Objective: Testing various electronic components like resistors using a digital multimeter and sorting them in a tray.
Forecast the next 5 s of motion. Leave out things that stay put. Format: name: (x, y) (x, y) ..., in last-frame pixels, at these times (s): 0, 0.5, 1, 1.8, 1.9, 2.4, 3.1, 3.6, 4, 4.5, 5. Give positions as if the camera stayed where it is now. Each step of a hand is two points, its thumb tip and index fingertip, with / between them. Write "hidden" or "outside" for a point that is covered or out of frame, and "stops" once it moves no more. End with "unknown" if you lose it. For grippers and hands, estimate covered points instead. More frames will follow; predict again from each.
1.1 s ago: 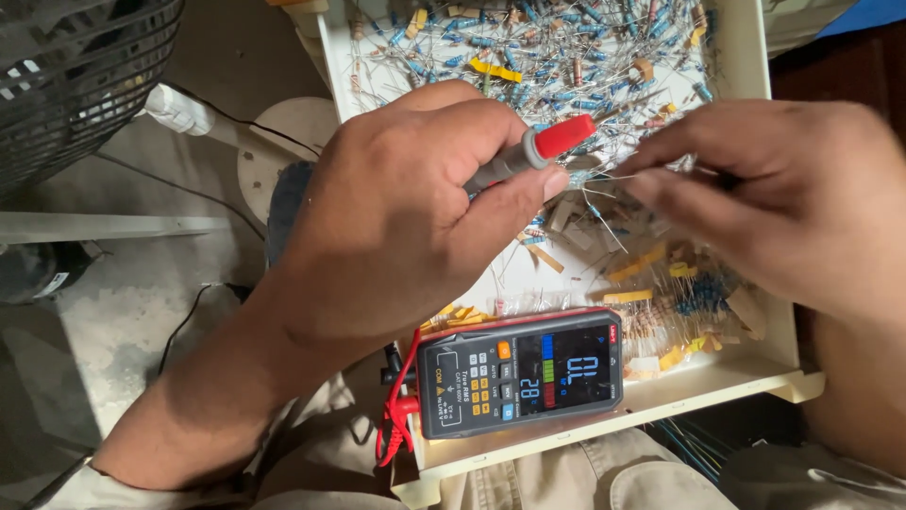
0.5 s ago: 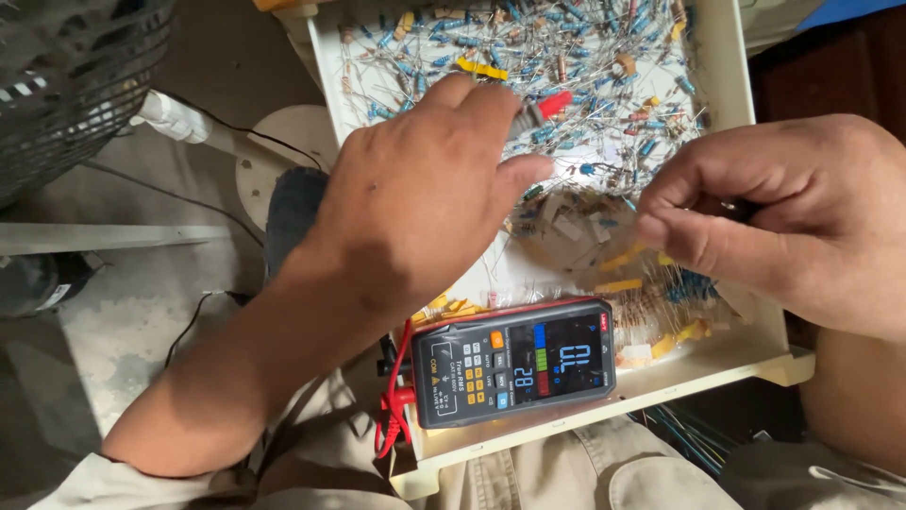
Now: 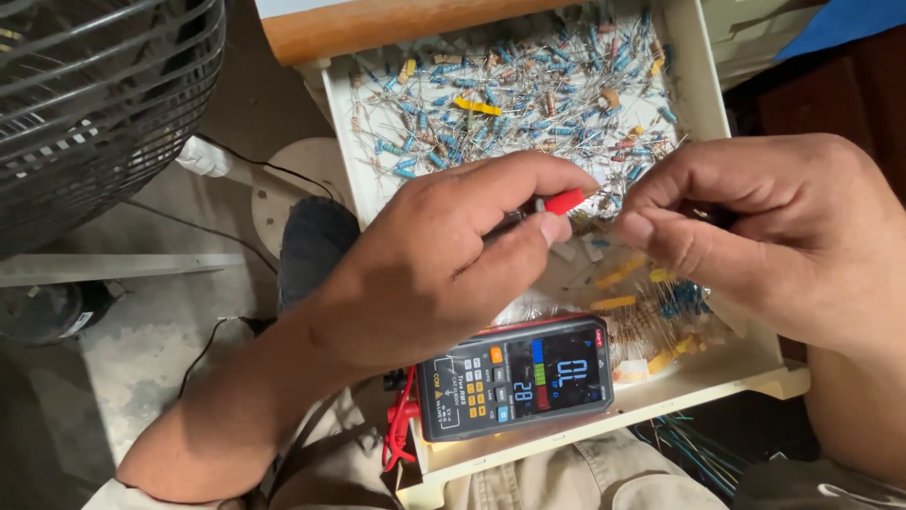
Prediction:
red multimeter probe: (545, 207) (531, 228) (515, 224) hidden hidden hidden hidden hidden (496, 232) hidden hidden
black multimeter probe: (711, 215) (684, 238) (685, 238) (606, 250) (606, 246) (632, 233) (635, 231) (643, 226) (731, 204) (695, 219) (675, 228)
small blue resistor: hidden (598, 235) (594, 238) (603, 237) (604, 234) (623, 219) (628, 216) (635, 208) hidden hidden hidden
left hand: (554, 221)/(585, 190) (586, 224)/(566, 262) (580, 218)/(546, 266) (591, 266)/(567, 305) (595, 272)/(570, 307) (585, 272)/(566, 305) (559, 298)/(547, 324) (535, 311)/(527, 336) (506, 274)/(504, 296) (469, 283)/(470, 305) (487, 328)/(485, 324)
right hand: (624, 226)/(629, 242) (604, 256)/(614, 271) (637, 259)/(606, 246) (612, 253)/(611, 289) (620, 251)/(615, 287) (643, 242)/(640, 277) (635, 241)/(641, 275) (653, 237)/(655, 276) (726, 213)/(689, 219) (655, 225)/(643, 221) (650, 237)/(638, 223)

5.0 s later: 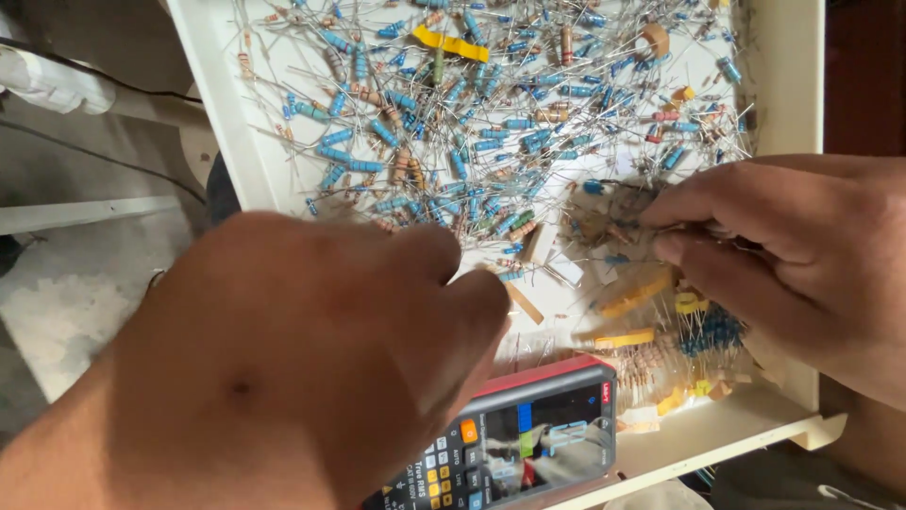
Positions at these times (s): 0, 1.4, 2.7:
left hand: (437, 363)/(435, 353) (410, 379)/(415, 360) (500, 328)/(454, 324)
right hand: (664, 240)/(649, 217) (608, 202)/(637, 204) (592, 219)/(605, 211)

